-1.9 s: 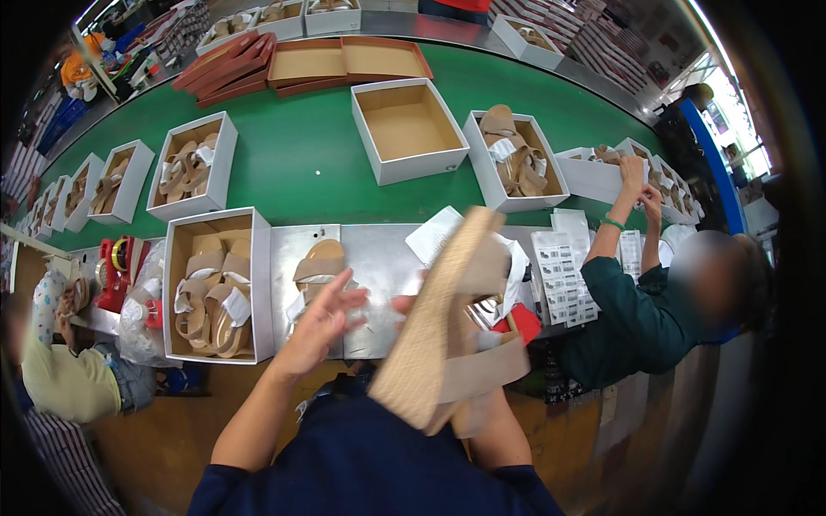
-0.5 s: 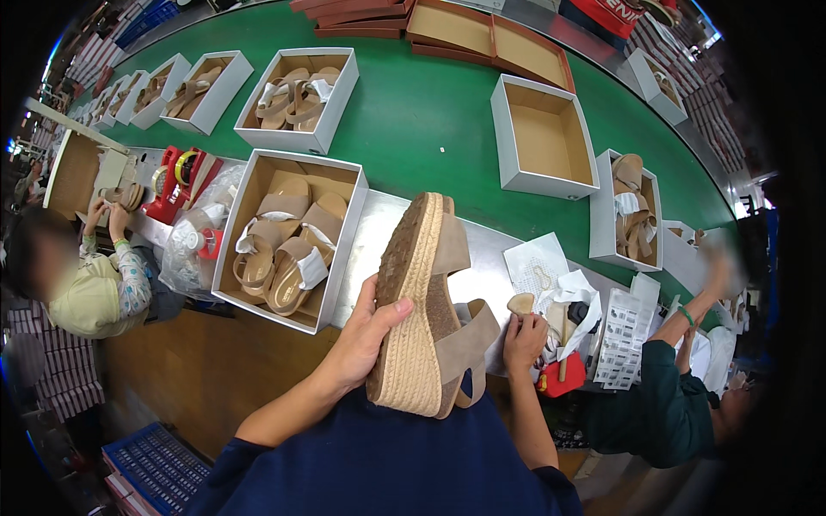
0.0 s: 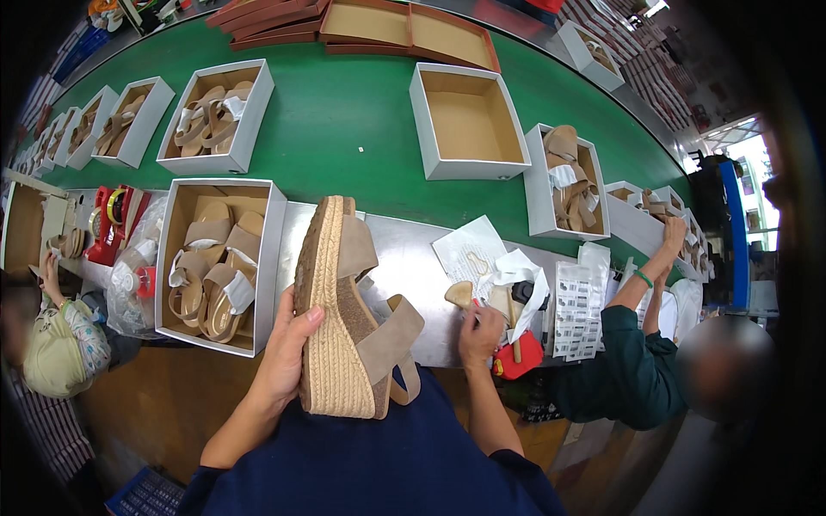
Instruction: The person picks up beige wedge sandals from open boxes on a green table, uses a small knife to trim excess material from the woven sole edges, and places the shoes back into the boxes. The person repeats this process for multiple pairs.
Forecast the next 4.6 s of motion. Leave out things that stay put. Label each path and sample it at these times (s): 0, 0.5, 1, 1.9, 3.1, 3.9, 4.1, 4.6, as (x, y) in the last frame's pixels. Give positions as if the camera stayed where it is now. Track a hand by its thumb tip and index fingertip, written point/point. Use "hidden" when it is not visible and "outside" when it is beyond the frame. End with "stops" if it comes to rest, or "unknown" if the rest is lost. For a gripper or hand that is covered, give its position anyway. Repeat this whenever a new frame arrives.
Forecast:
beige wedge sandal: (348, 313) (353, 312) (348, 311) (355, 316) (355, 319) (378, 386) (376, 380) (375, 377)
red-handled thread snips: hidden (480, 329) hidden hidden (483, 321) (398, 374) (401, 366) (399, 362)
thin metal tool with pink grip: (475, 310) (502, 306) (400, 359) (398, 355) hidden hidden hidden hidden
left hand: (318, 307)/(315, 279) (336, 310)/(326, 277) (335, 320)/(318, 276) (349, 324)/(330, 280) (328, 271)/(353, 271) (383, 321)/(396, 339) (382, 316)/(398, 329) (381, 312)/(396, 324)
right hand: (470, 311)/(477, 310) (499, 309)/(505, 306) (386, 374)/(415, 368) (388, 367)/(418, 371) (478, 335)/(486, 321) (418, 387)/(390, 355) (417, 383)/(391, 349) (411, 380)/(389, 344)

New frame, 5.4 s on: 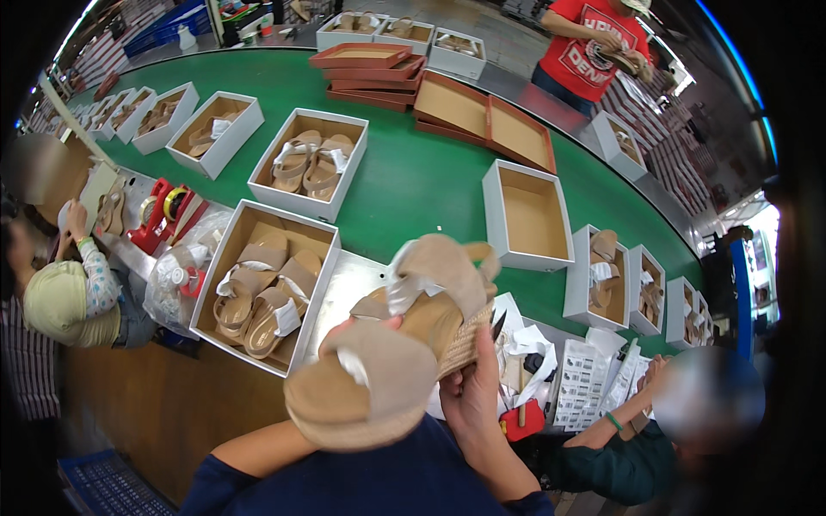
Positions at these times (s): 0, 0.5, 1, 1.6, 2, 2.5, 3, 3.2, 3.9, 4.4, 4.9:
beige wedge sandal: (394, 346) (383, 420) (373, 430) (380, 444) (376, 452) (366, 443) (366, 438) (364, 434) (360, 434) (349, 429) (412, 416)
red-handled thread snips: (459, 350) (470, 318) (452, 436) (447, 434) (430, 435) (432, 438) (429, 434) (446, 426) (428, 431) (451, 420) (545, 345)
left hand: (391, 369)/(377, 318) (414, 324)/(427, 307) (389, 348)/(402, 325) (403, 370)/(407, 351) (405, 382)/(409, 360) (378, 374)/(388, 353) (383, 369)/(392, 349) (378, 363)/(387, 344) (372, 363)/(383, 341) (345, 352)/(360, 325) (328, 455)/(358, 368)
right hand: (481, 331)/(465, 319) (440, 342)/(450, 305) (437, 448)/(458, 419) (412, 451)/(427, 429) (417, 450)/(427, 437) (420, 448)/(445, 439) (416, 443)/(449, 445) (419, 439)/(451, 436) (410, 441)/(440, 437) (436, 440)/(440, 424) (516, 380)/(511, 335)

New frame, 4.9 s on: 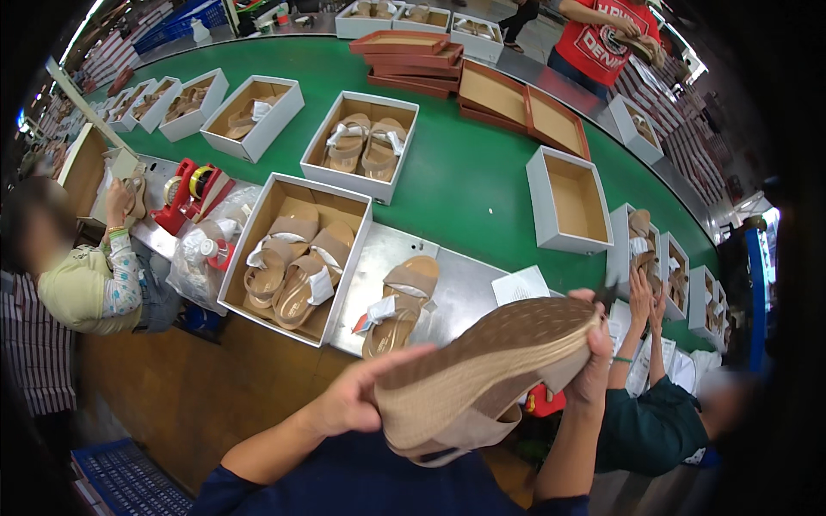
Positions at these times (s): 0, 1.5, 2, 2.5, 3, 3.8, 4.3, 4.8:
beige wedge sandal: (480, 377) (431, 351) (426, 353) (422, 363) (400, 410) (403, 413) (401, 407) (399, 406)
red-handled thread snips: (604, 299) (439, 395) (435, 395) (430, 396) (421, 405) (424, 409) (422, 401) (417, 401)
left hand: (394, 424)/(418, 330) (415, 406)/(400, 337) (409, 409)/(397, 336) (396, 417)/(400, 342) (374, 425)/(407, 382) (376, 428)/(411, 383) (376, 421)/(412, 380) (372, 420)/(409, 380)
right hand: (582, 334)/(568, 295) (442, 411)/(449, 378) (438, 413)/(443, 376) (436, 416)/(435, 376) (422, 428)/(426, 385) (428, 432)/(428, 387) (423, 428)/(426, 379) (420, 430)/(426, 378)

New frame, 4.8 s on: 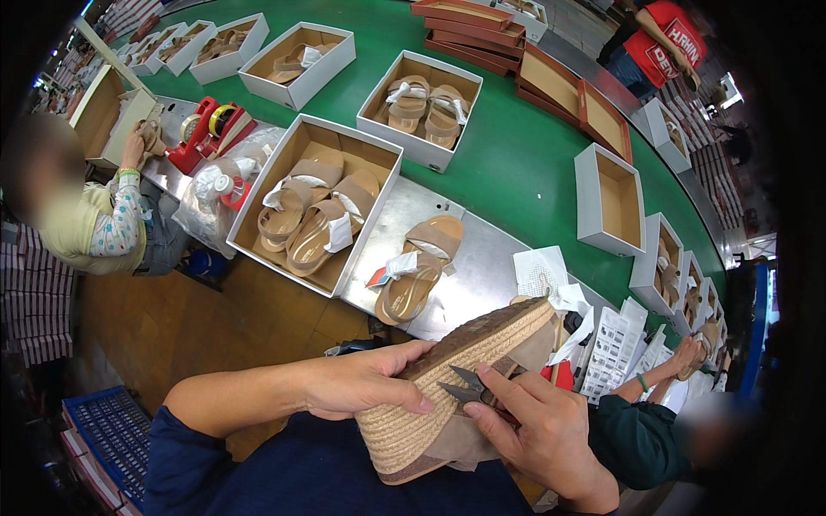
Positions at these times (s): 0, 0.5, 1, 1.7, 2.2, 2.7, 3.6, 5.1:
beige wedge sandal: (454, 390) (455, 389) (451, 385) (450, 383) (467, 335) (468, 276) (465, 299) (431, 347)
red-handled thread snips: (475, 390) (476, 389) (475, 384) (477, 385) (482, 363) (487, 336) (554, 305) (493, 340)
left hand: (438, 406)/(458, 362) (437, 406)/(459, 361) (435, 401)/(457, 356) (438, 400)/(459, 353) (447, 379)/(451, 310) (448, 354)/(412, 263) (448, 359)/(426, 275) (410, 369)/(429, 313)
right hand: (473, 414)/(486, 371) (476, 413)/(487, 369) (474, 408)/(484, 364) (471, 407)/(485, 364) (474, 390)/(497, 346) (450, 348)/(459, 343) (521, 315)/(518, 321) (484, 359)/(508, 325)

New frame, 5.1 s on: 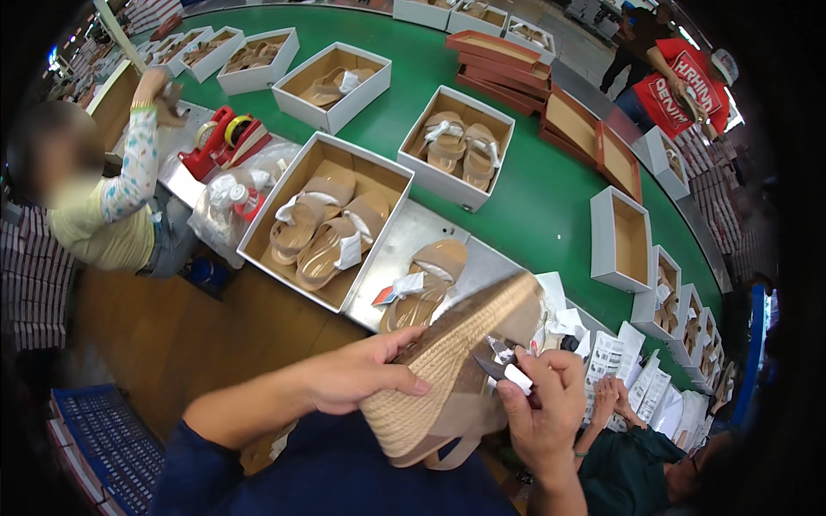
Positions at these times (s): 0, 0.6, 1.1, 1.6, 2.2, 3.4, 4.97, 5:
beige wedge sandal: (449, 372) (446, 395) (446, 401) (448, 397) (454, 352) (534, 361) (546, 381) (549, 385)
beige wedge sandal with orange tag: (422, 284) (422, 284) (422, 284) (422, 284) (422, 284) (430, 272) (424, 306) (410, 308)
red-handled thread snips: (503, 368) (569, 398) (493, 449) (489, 447) (547, 335) hidden hidden hidden
left hand: (432, 391)/(446, 341) (424, 409)/(450, 363) (427, 421)/(456, 364) (426, 422)/(457, 360) (427, 378)/(439, 325) (414, 289)/(410, 273) (390, 308)/(418, 304) (392, 310)/(411, 301)
right hand: (495, 383)/(517, 356) (547, 436)/(560, 386) (468, 432)/(464, 422) (466, 431)/(463, 423) (545, 327)/(551, 315) (549, 375)/(521, 340) (564, 387)/(527, 363) (558, 382)/(522, 357)

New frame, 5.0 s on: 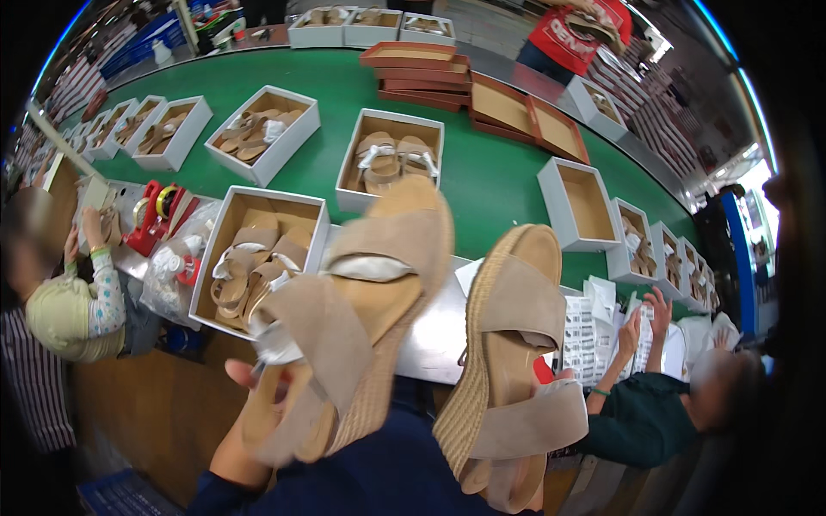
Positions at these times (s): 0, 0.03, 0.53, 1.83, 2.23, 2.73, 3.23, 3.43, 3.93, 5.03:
beige wedge sandal: (510, 361) (513, 364) (456, 333) (484, 322) (476, 318) (468, 317) (458, 295) (460, 307) (426, 308) (594, 197)
beige wedge sandal with orange tag: (348, 322) (337, 328) (370, 315) (405, 310) (391, 318) (400, 316) (376, 297) (360, 286) (365, 264) (378, 291)
left hand: (314, 333)/(345, 321) (317, 334)/(339, 320) (351, 320)/(351, 268) (362, 311)/(402, 296) (382, 329)/(389, 280) (399, 316)/(404, 290) (335, 297)/(372, 292) (326, 324)/(331, 299) (337, 300)/(354, 295) (361, 321)/(329, 297)
right hand: (532, 361)/(483, 348) (522, 358)/(475, 344) (489, 343)/(489, 305) (493, 348)/(460, 326) (471, 339)/(487, 300) (472, 326)/(470, 303) (489, 302)/(475, 292) (473, 340)/(485, 298) (440, 352)/(455, 320) (574, 228)/(577, 222)

